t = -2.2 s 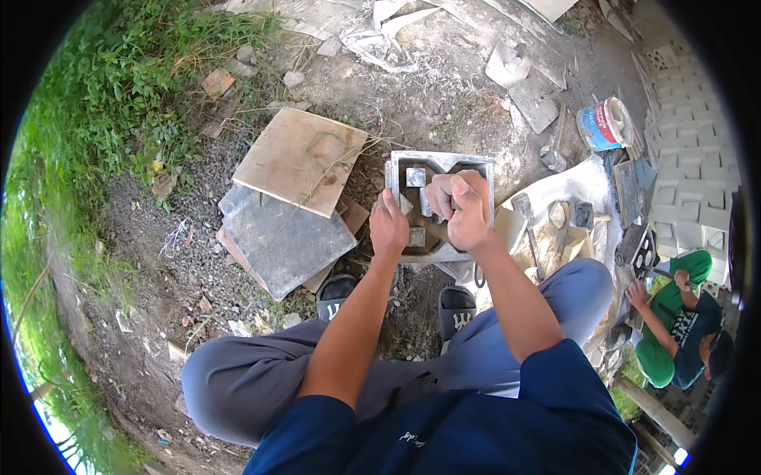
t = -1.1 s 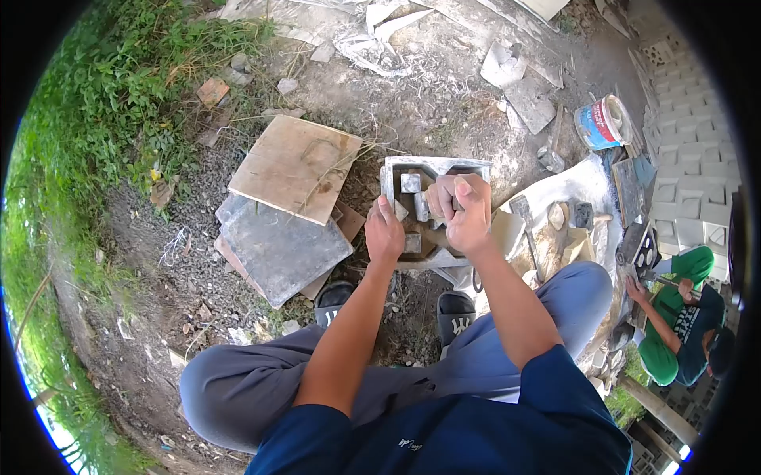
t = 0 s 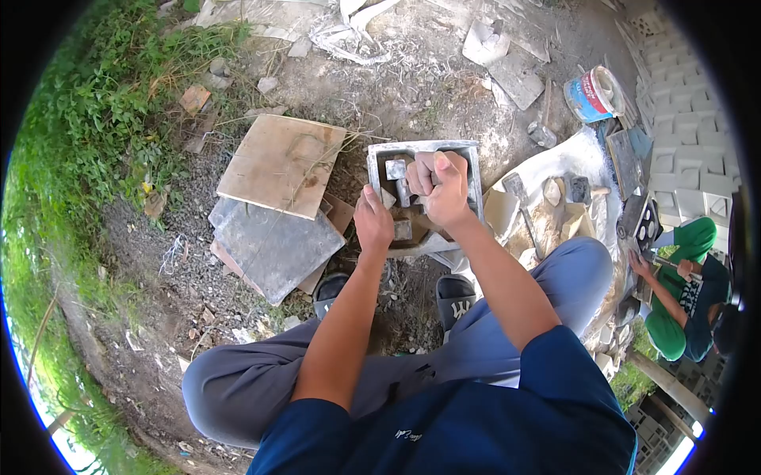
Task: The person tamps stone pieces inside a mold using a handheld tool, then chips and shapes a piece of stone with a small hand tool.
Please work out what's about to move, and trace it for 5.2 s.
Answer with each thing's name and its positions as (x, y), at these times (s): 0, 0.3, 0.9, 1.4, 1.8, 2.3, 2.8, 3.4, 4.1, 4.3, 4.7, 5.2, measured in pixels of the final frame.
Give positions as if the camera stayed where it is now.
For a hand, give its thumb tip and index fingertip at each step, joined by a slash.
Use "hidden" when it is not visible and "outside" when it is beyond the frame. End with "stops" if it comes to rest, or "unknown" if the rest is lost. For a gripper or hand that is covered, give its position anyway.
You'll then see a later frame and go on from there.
T-shaped metal tamping tool: (419, 190) (417, 189) (414, 193) (390, 182) (386, 181) (436, 174) (425, 182) (414, 185) (428, 187) (428, 186) (429, 188) (422, 194)
right hand: (438, 153)/(434, 190) (436, 150)/(435, 186) (429, 152)/(427, 191) (369, 137)/(393, 166) (370, 144)/(391, 171) (452, 142)/(456, 180) (432, 156)/(438, 193) (428, 154)/(434, 191) (442, 153)/(442, 190) (444, 142)/(442, 179) (444, 138)/(445, 175) (471, 130)/(449, 174)

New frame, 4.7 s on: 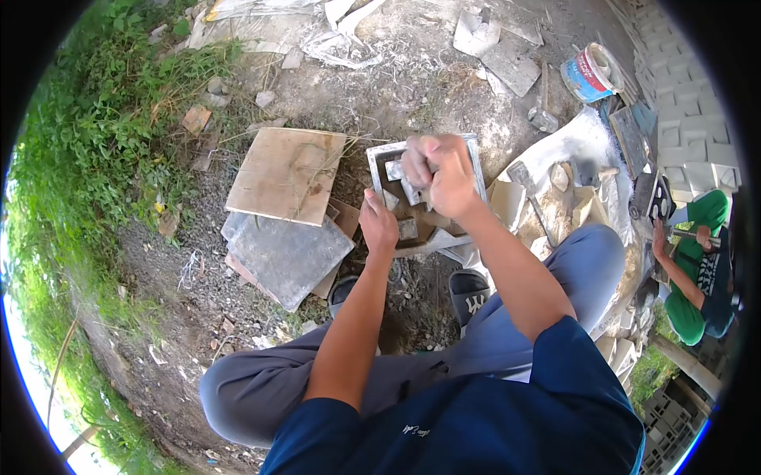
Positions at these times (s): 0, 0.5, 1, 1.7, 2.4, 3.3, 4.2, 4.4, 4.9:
T-shaped metal tamping tool: (419, 188) (410, 194) (402, 200) (405, 200) (391, 208) (402, 191) stops
right hand: (426, 137)/(434, 173) (450, 126)/(436, 172) (404, 160)/(417, 195) (406, 163)/(421, 197) (403, 171)/(419, 207) (417, 161)/(424, 191) (416, 164)/(429, 196) (433, 163)/(433, 196) (429, 170)/(433, 203)

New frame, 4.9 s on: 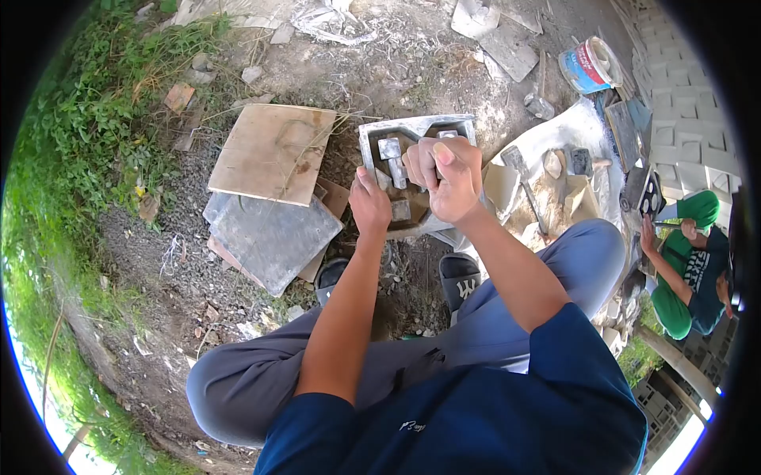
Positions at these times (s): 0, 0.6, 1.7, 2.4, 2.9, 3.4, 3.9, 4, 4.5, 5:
T-shaped metal tamping tool: (409, 171) (406, 172) (392, 170) (401, 171) (415, 167) (422, 184) (431, 182) (425, 184) (427, 185) (430, 180)
right hand: (436, 147)/(436, 183) (397, 137)/(420, 167) (380, 136)/(399, 158) (399, 142)/(415, 162) (408, 141)/(418, 159) (436, 136)/(428, 179) (452, 144)/(435, 179) (438, 152)/(430, 186) (430, 151)/(432, 180) (416, 153)/(421, 183)

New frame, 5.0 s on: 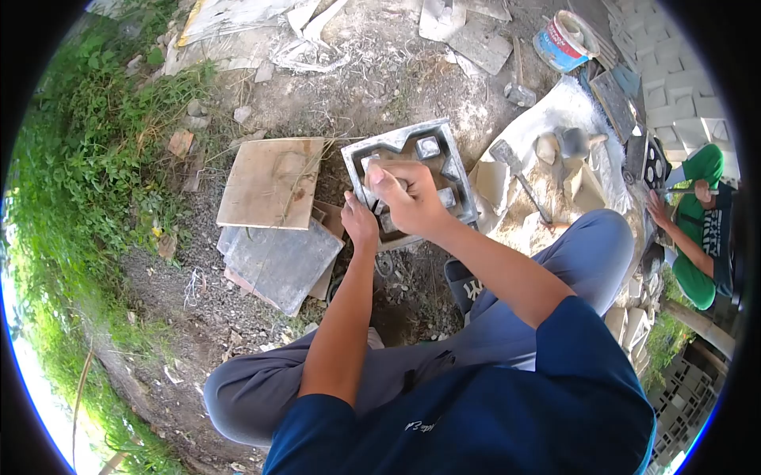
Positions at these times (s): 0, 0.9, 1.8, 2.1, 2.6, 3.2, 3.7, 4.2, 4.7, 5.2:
T-shaped metal tamping tool: (392, 190) (364, 200) (381, 194) (378, 196) (382, 189) (372, 191) (433, 169) (489, 142) (475, 159) (467, 159)
left hand: (346, 190)/(364, 197) (345, 191)/(362, 203) (346, 192)/(362, 201) (345, 191)/(361, 200) (347, 192)/(362, 202) (349, 191)/(364, 200) (344, 187)/(365, 203) (348, 186)/(356, 198) stops
right hand: (373, 168)/(387, 194) (365, 171)/(383, 201) (360, 168)/(374, 196) (349, 177)/(374, 204) (356, 172)/(373, 196) (338, 182)/(360, 205) (496, 102)/(489, 152) (557, 120)/(548, 154) (510, 136)/(508, 177) (498, 142)/(493, 180)

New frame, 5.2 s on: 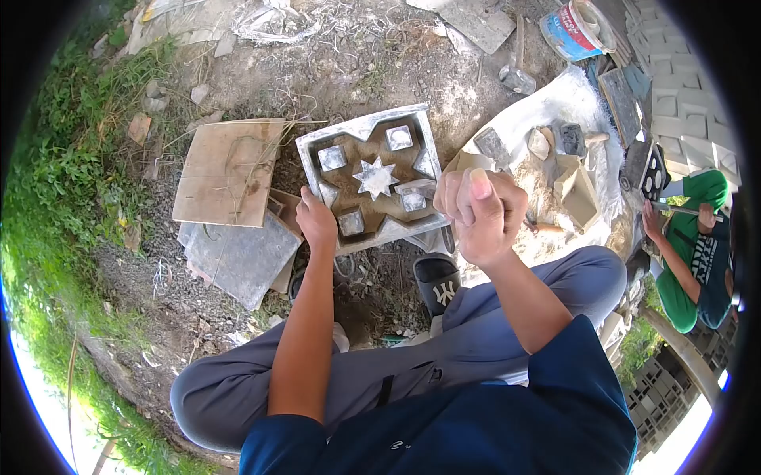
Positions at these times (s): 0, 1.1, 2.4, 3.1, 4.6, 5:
T-shaped metal tamping tool: (434, 190) (424, 173) (411, 170) (419, 172) (428, 181) (423, 179)
right hand: (479, 176)/(467, 217) (432, 133)/(437, 173) (412, 142)/(422, 148) (421, 155)/(428, 160) (407, 168)/(432, 178) (408, 166)/(425, 180)

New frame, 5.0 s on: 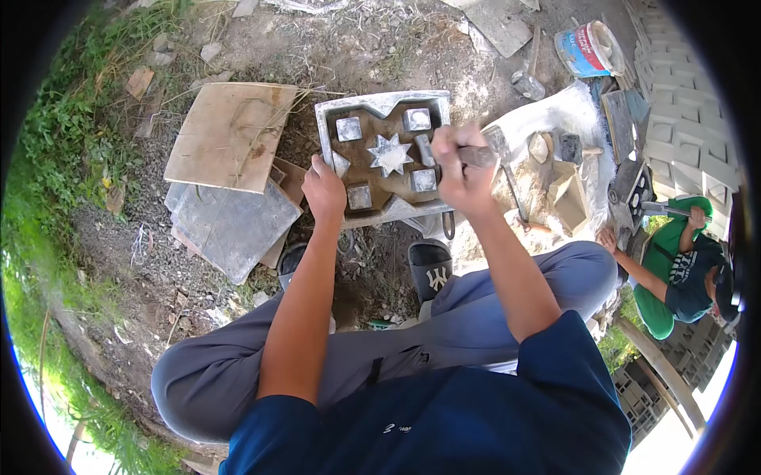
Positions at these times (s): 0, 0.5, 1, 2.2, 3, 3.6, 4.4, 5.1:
T-shaped metal tamping tool: (458, 154) (464, 137) (494, 148) (449, 145) (443, 161) (451, 164) (468, 115) (406, 105)
right hand: (446, 140)/(459, 157) (466, 103)/(477, 125) (601, 130)/(535, 149) (493, 103)/(480, 153) (481, 156)/(482, 188) (481, 149)/(483, 183) (555, 83)/(529, 135) (459, 57)/(442, 111)

